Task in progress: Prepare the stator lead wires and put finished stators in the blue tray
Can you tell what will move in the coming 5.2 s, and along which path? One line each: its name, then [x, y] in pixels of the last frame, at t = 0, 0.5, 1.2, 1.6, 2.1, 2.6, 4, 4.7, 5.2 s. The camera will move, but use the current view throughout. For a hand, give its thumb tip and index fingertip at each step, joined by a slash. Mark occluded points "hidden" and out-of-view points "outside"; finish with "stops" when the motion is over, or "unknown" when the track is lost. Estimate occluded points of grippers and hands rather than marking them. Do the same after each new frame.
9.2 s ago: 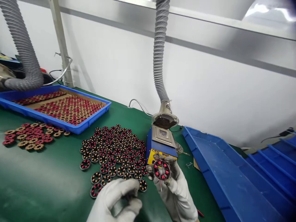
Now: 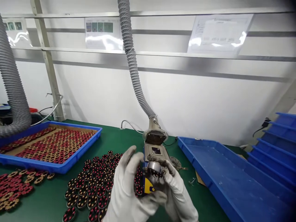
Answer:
round stator with copper windings: [154, 169] [145, 175] [148, 179] [144, 172] [143, 172] [146, 174] [144, 176] [143, 178] [138, 182]
left hand: [150, 181]/[144, 158] [141, 180]/[147, 168] [140, 180]/[148, 174] [137, 177]/[143, 167] [137, 173]/[142, 171] [143, 180]/[145, 170] [130, 172]/[134, 162] [132, 176]/[139, 179] [138, 169]/[143, 164]
right hand: [162, 170]/[158, 161] [152, 172]/[149, 162] [164, 164]/[161, 164] [140, 178]/[143, 162] [146, 174]/[146, 163] [152, 171]/[145, 165] [152, 175]/[146, 167] [149, 181]/[148, 166] [137, 189]/[143, 182]

